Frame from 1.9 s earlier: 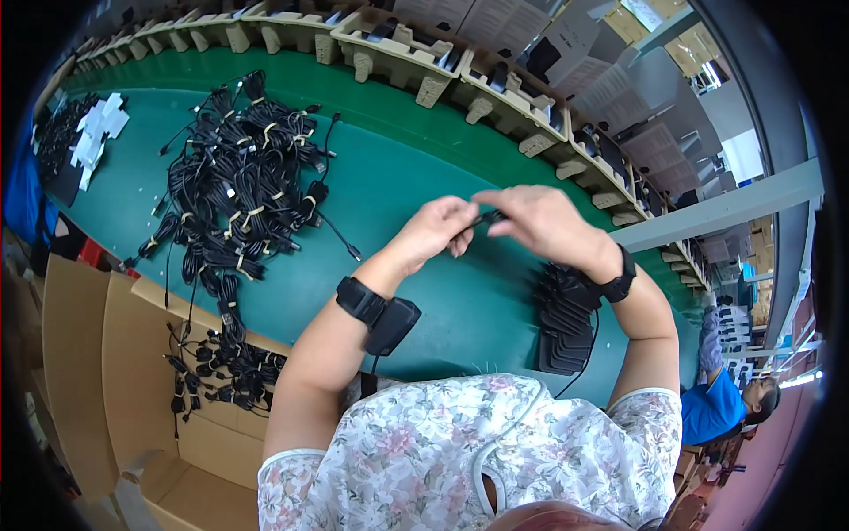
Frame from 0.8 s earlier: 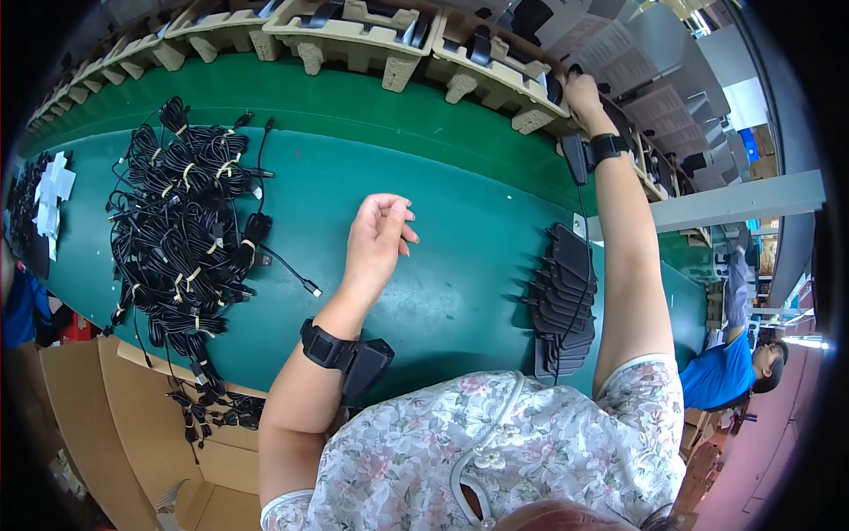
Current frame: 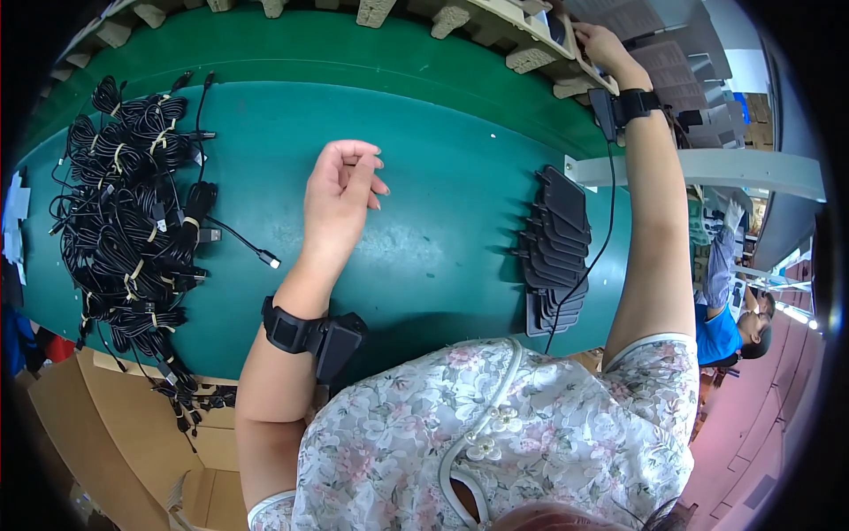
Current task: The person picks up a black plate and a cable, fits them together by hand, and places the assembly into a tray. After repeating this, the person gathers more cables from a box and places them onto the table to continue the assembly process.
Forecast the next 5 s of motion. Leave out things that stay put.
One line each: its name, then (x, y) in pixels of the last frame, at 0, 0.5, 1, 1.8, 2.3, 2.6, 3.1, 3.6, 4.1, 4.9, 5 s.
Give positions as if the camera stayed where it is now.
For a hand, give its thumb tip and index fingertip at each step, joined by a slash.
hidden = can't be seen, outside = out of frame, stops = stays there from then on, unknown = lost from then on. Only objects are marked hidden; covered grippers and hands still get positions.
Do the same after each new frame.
black square plate: (562, 194) (556, 188) (431, 144) (571, 10) hidden hidden hidden hidden hidden hidden hidden
black bundled cable: hidden hidden hidden hidden hidden (128, 194) (188, 215) (476, 89) (453, 92) outside outside
left hand: (373, 154)/(376, 151) (379, 149)/(384, 147) (448, 185)/(455, 200) (436, 193)/(436, 200) (433, 176)/(430, 184) (439, 163)/(427, 152) (458, 181)/(437, 139) (356, 120)/(377, 113) (403, 147)/(398, 123) (404, 172)/(404, 155) (405, 174)/(405, 156)
right hand: (575, 27)/(577, 21) (543, 181)/(556, 162) (494, 198)/(500, 173) (583, 9)/(588, 17) outside (143, 172)/(123, 172) (208, 214)/(186, 192) (474, 69)/(451, 68) (455, 110)/(453, 78) outside (555, 2)/(557, 2)

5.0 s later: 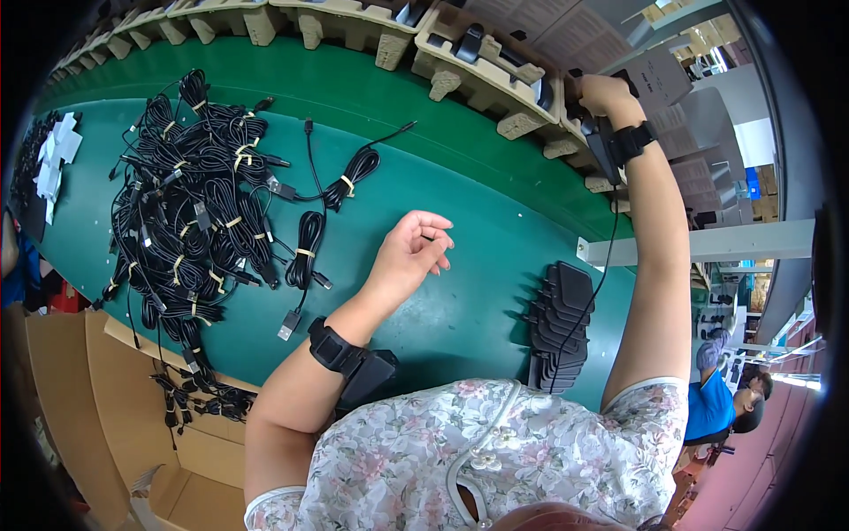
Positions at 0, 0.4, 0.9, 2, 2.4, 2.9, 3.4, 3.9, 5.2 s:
black bundled cable: (350, 178) (350, 178) (350, 178) (448, 240) (450, 240) (455, 249) (458, 255) (455, 244) (460, 229)
black square plate: (572, 284) (572, 284) (572, 284) (571, 281) (576, 281) (595, 175) (567, 82) (598, 128) (598, 128)
left hand: (445, 241)/(447, 225) (442, 240)/(440, 218) (440, 240)/(440, 220) (437, 256)/(447, 232) (437, 256)/(445, 235) (444, 259)/(453, 246) (443, 271)/(451, 240) (445, 241)/(442, 202) (445, 226)/(440, 217)
right hand: (586, 95)/(587, 95) (572, 83)/(576, 87) (572, 95)/(580, 92) (568, 299)/(572, 251) (561, 294)/(574, 248) (599, 153)/(602, 159) (573, 73)/(587, 76) (463, 248)/(464, 227) (463, 242)/(463, 219)

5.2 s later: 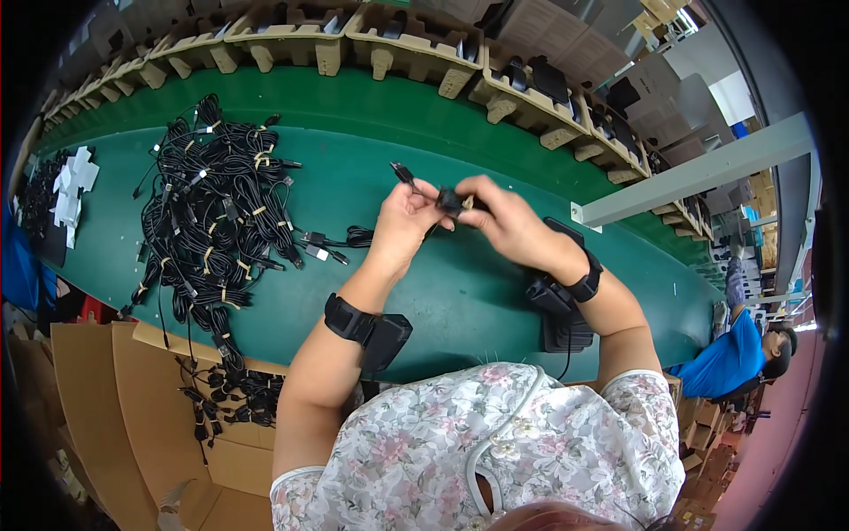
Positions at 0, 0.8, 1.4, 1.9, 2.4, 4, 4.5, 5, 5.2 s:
black bundled cable: (460, 203) (479, 158) (560, 73) (529, 67) hidden hidden hidden hidden hidden
black bundled cable: (363, 238) (363, 238) (363, 238) (363, 238) (363, 238) (431, 204) (420, 187) (429, 197) (418, 194)
black square plate: (562, 236) (562, 236) (562, 236) (562, 236) (562, 236) (538, 223) (463, 205) (517, 45) (491, 45)
left hand: (446, 201)/(441, 195) (437, 187)/(454, 189) (456, 202)/(456, 183) (447, 212)/(448, 187) (435, 203)/(432, 183) (414, 209)/(404, 201) (411, 200)/(398, 193) (422, 211)/(409, 204) (414, 210)/(400, 202)
right hand: (464, 212)/(461, 191) (482, 162)/(467, 158) (550, 75)/(553, 63) (527, 67)/(534, 71) (528, 69)/(535, 73) (535, 227)/(542, 197) (464, 200)/(460, 186) (520, 47)/(531, 62) (496, 56)/(513, 67)

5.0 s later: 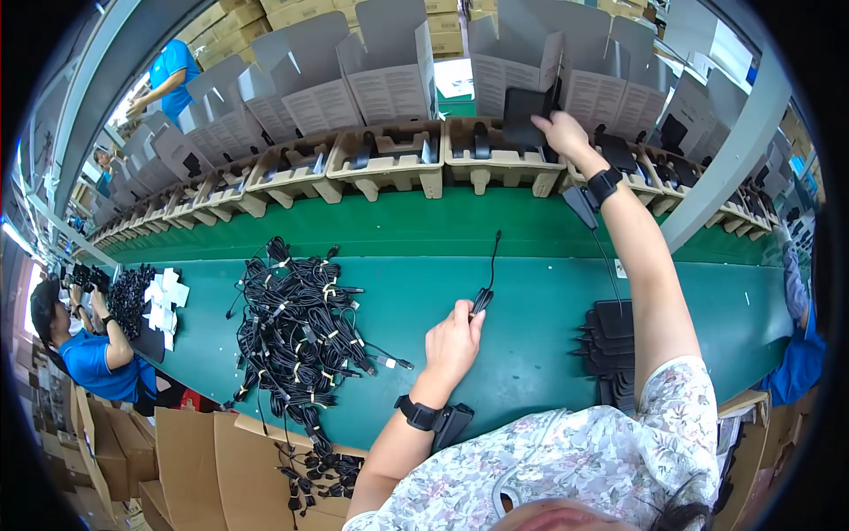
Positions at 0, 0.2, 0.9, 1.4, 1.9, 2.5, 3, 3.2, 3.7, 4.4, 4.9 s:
black bundled cable: (480, 303) (471, 303) (457, 264) (500, 301) (487, 207) (514, 122) (497, 121) (492, 121) hidden hidden hidden
black square plate: (527, 117) (506, 124) hidden hidden (555, 131) stops
left hand: (481, 314)/(469, 309) (474, 314)/(460, 309) (469, 272)/(461, 260) (499, 300)/(490, 277) (470, 301)/(448, 273) (479, 314)/(472, 291) (481, 318)/(478, 299) (481, 319)/(478, 301) (480, 322)/(479, 305) (469, 315)/(473, 304) (460, 307)/(465, 297)
right hand: (530, 118)/(548, 128) (515, 135)/(535, 138) (496, 237)/(488, 235) (491, 261)/(478, 245) (505, 207)/(502, 194) (514, 121)/(525, 126) (503, 109)/(505, 104) (493, 121)/(498, 119) (495, 123)/(499, 121) (508, 126)/(506, 121) (604, 272)/(590, 235)

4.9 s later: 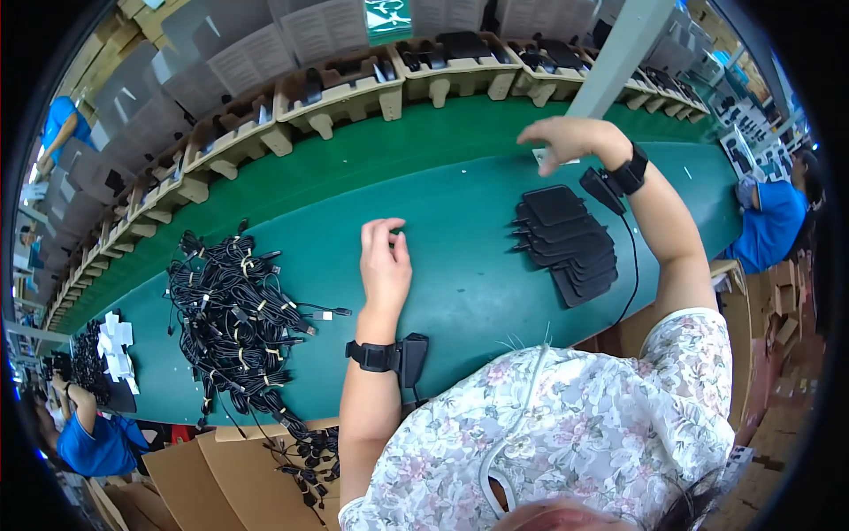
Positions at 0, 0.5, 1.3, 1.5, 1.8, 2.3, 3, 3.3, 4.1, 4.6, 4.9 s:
black square plate: (553, 206) (544, 208) (352, 65) (372, 69) stops
black bundled cable: hidden hidden hidden hidden hidden (262, 241) (338, 196) (391, 202) (376, 136) (371, 163) (403, 149)
left hand: (401, 236)/(402, 224) (402, 236)/(404, 226) (419, 241)/(418, 230) (424, 238)/(422, 225) (426, 232)/(424, 216) (425, 227)/(423, 209) (441, 223)/(430, 197) (413, 212)/(406, 181) (323, 216)/(333, 190) (323, 223)/(358, 213) (291, 228)/(278, 205)
right hand: (545, 168)/(521, 135) (548, 207)/(542, 181) (382, 59)/(397, 50) (335, 90)/(343, 74) (239, 218)/(236, 208) (266, 261)/(263, 239) (334, 201)/(328, 184) (389, 212)/(356, 197) (372, 134)/(363, 114) (371, 154)/(365, 139) (392, 143)/(386, 132)

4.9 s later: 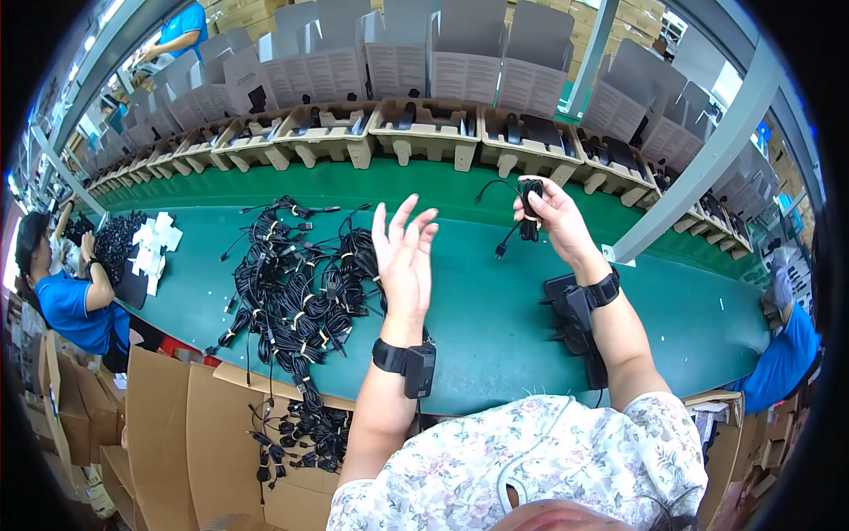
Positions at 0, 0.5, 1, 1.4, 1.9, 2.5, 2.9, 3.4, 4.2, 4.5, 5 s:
black bundled cable: (531, 210) (508, 254) (495, 284) (522, 109) (511, 113) (500, 118) hidden hidden hidden hidden hidden
black square plate: (567, 295) (567, 295) (567, 295) (567, 295) (567, 295) (567, 295) (567, 295) (552, 270) (471, 189) (496, 103) (477, 117)
left hand: (418, 227)/(410, 203) (483, 253)/(492, 247) (488, 268)/(494, 283) (475, 264)/(480, 269) (478, 271)/(482, 274) (477, 273)/(479, 272) (478, 273)/(479, 272) (473, 270)/(473, 269) (482, 272)/(466, 239) (483, 280)/(473, 252) (485, 278)/(482, 259)
right hand: (525, 200)/(521, 189) (509, 251)/(506, 231) (499, 290)/(484, 264) (517, 113)/(522, 112) (493, 105)/(498, 104) (498, 121)/(502, 121) (514, 128)/(513, 124) (559, 291)/(552, 260) (484, 190)/(480, 185) (501, 101)/(514, 101) (426, 151)/(437, 142)

